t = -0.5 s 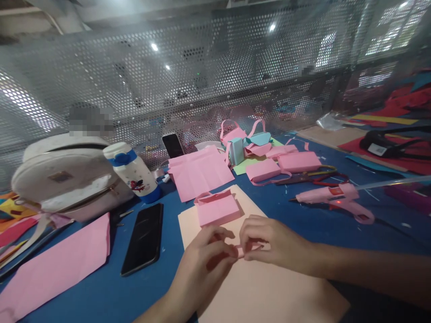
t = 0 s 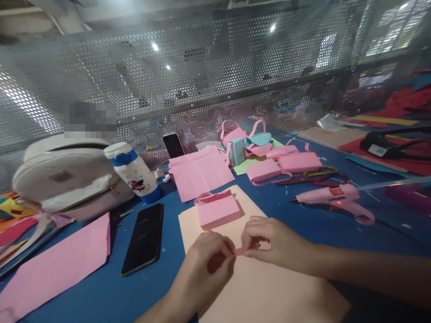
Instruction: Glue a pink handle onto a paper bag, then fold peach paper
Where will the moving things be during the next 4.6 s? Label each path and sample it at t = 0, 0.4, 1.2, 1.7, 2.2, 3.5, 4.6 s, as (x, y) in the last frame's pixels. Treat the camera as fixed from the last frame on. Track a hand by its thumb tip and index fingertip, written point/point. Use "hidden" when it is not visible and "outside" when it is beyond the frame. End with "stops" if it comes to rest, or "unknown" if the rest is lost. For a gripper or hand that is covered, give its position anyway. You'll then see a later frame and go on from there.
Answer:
pink paper strip: (239, 252) (240, 252) (243, 250) (243, 247) (244, 251) (238, 244) (255, 267)
left hand: (229, 255)/(232, 263) (231, 256)/(240, 259) (244, 253)/(238, 251) (237, 247)/(238, 259) (245, 250)/(244, 262) (227, 236)/(234, 244) (232, 282)/(241, 270)
right hand: (246, 253)/(249, 255) (243, 253)/(247, 254) (243, 251)/(243, 250) (244, 246)/(247, 248) (241, 253)/(244, 253) (246, 237)/(262, 249) (326, 216)/(318, 214)

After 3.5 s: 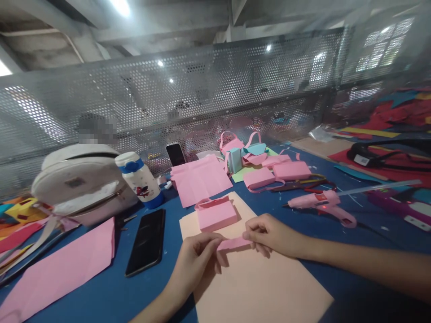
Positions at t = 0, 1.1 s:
pink paper strip: (234, 243) (249, 263)
left hand: (224, 236)/(231, 244) (228, 276)/(236, 267)
right hand: (241, 237)/(255, 249) (312, 218)/(307, 217)

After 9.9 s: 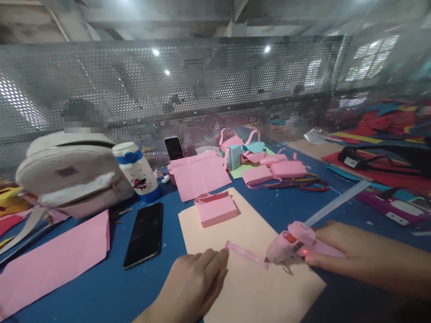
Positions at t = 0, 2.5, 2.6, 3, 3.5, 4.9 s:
pink paper strip: (247, 254) (248, 254) (249, 254) (249, 254) (250, 254) (254, 242)
pink hot glue gun: hidden (302, 210) (302, 196) (305, 203) stops
left hand: (220, 268)/(229, 257) (220, 267)/(229, 256) (221, 267)/(229, 256) (214, 252)/(220, 248) (229, 242)/(225, 247) (234, 250)/(239, 249)

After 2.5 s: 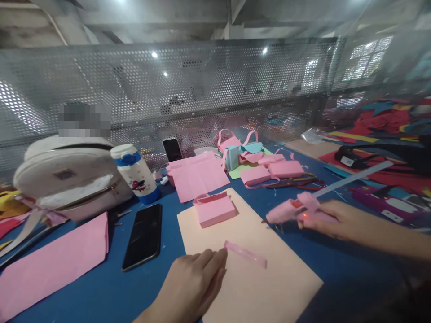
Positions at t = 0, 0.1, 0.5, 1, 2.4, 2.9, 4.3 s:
pink paper strip: (246, 254) (247, 254) (247, 254) (248, 253) (252, 241) (251, 237) (250, 252)
pink hot glue gun: (300, 209) (300, 195) (303, 202) stops
left hand: (219, 267)/(227, 256) (219, 267)/(228, 256) (212, 252)/(218, 249) (227, 242)/(224, 247) (233, 250)/(237, 249) (232, 242)/(233, 246) (209, 210)/(218, 206)
right hand: (299, 221)/(315, 229) (297, 206)/(313, 218) (305, 206)/(310, 209) (317, 216)/(316, 202) (292, 236)/(291, 247) (272, 230)/(273, 236) (258, 236)/(264, 243)

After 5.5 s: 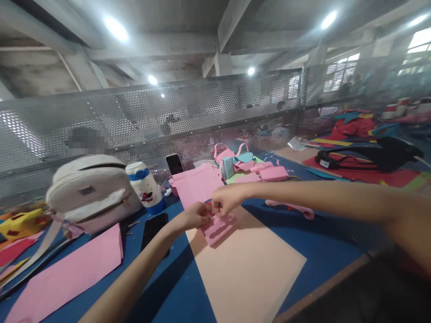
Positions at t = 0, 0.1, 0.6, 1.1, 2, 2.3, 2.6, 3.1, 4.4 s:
pink paper strip: (221, 225) (220, 225) (221, 227) (220, 228) (217, 229) (224, 210) (230, 206) (227, 212) (224, 219)
small pink paper bag: (218, 226) (217, 226) (217, 227) (217, 228) (215, 226) (219, 206) (224, 204) (221, 210) (219, 215)
left hand: (218, 219)/(216, 221) (218, 219)/(216, 221) (219, 218)/(215, 221) (220, 218)/(216, 221) (218, 216)/(215, 219) (219, 207)/(218, 205) (223, 208)/(226, 205) (215, 218)/(219, 213) (216, 227)/(217, 217)
right hand: (224, 216)/(226, 217) (224, 216)/(225, 217) (224, 217)/(225, 217) (224, 216)/(224, 217) (219, 217)/(219, 216) (227, 204)/(228, 187) (228, 204)/(227, 195) (229, 207)/(225, 204) (230, 208)/(224, 205)

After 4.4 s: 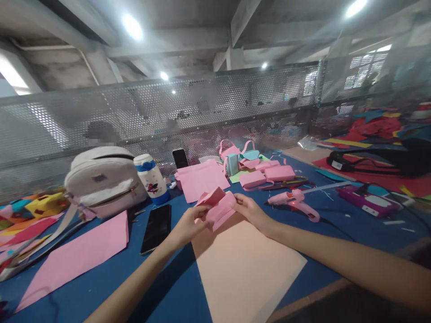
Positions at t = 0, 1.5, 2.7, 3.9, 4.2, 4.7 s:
left hand: (215, 221)/(217, 212) (213, 219)/(216, 212) (215, 221)/(220, 221) (216, 220)/(217, 218) (217, 222)/(213, 231) (201, 224)/(219, 215)
right hand: (229, 203)/(225, 200) (228, 206)/(226, 203) (223, 220)/(221, 210) (227, 221)/(222, 211) (228, 223)/(221, 213) (234, 222)/(223, 212)

